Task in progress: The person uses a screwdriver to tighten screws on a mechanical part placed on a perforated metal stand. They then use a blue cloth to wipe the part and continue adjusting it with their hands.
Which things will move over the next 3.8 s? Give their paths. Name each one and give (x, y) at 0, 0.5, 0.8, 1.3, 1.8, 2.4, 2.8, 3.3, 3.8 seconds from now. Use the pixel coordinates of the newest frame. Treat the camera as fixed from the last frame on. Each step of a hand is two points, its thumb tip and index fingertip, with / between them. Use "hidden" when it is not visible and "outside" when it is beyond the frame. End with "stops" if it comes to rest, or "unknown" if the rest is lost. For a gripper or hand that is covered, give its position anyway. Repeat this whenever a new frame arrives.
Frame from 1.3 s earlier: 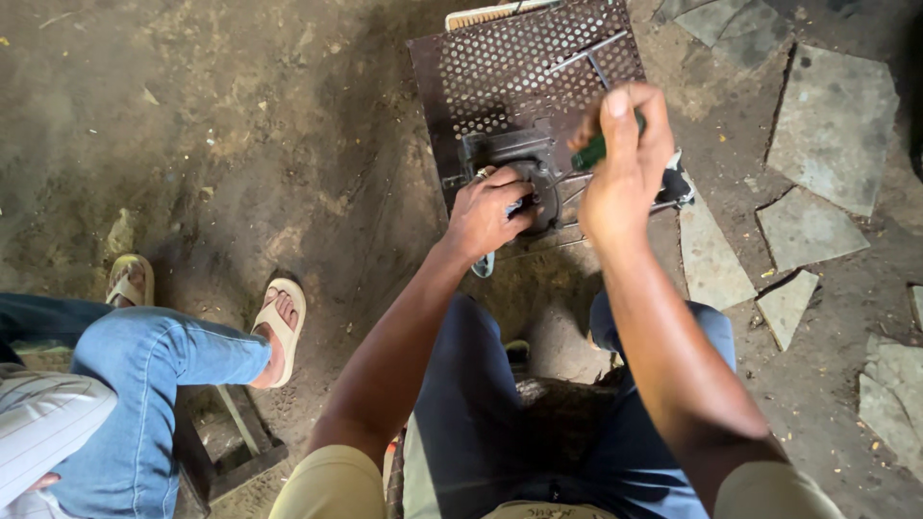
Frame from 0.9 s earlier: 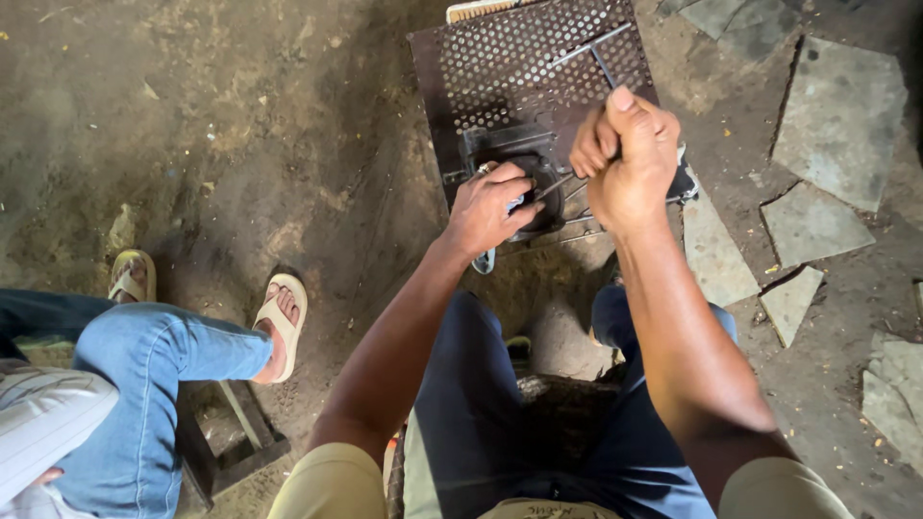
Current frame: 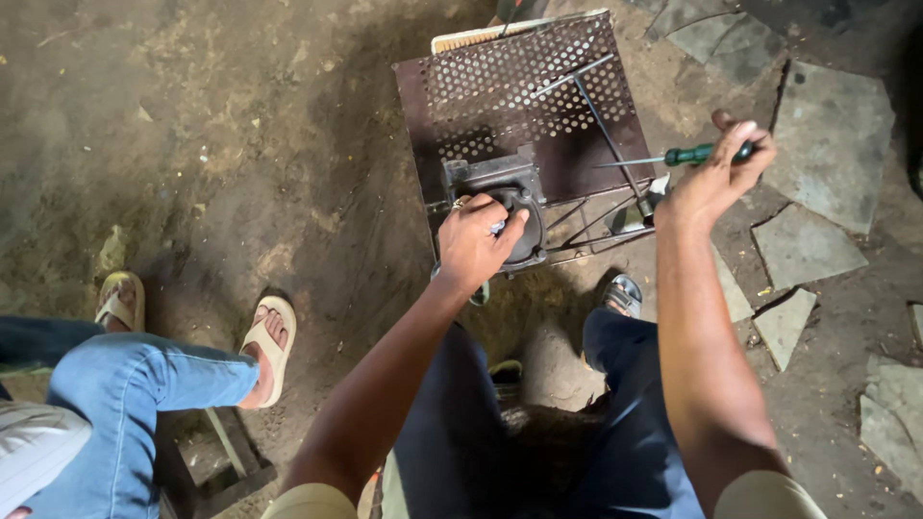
green-handled screwdriver: (675, 156) (590, 145) (570, 159) stops
blue cloth: (482, 283) (486, 272) (475, 260) (455, 253) (445, 260) (443, 285) (456, 294) stops
left hand: (524, 215)/(504, 224) (500, 223)/(503, 212) (463, 207)/(468, 199) (442, 198)/(432, 184) (448, 202)/(433, 202) (433, 207)/(442, 221) (456, 219)/(455, 234) (454, 216)/(455, 229) (458, 216)/(460, 221)
right hand: (774, 96)/(760, 108) (596, 153)/(612, 145) (573, 184)/(580, 165) (577, 178)/(586, 156) (538, 186)/(542, 188) (521, 186)/(530, 176) (518, 204)/(534, 197) (508, 218)/(506, 228) (505, 213)/(501, 223)

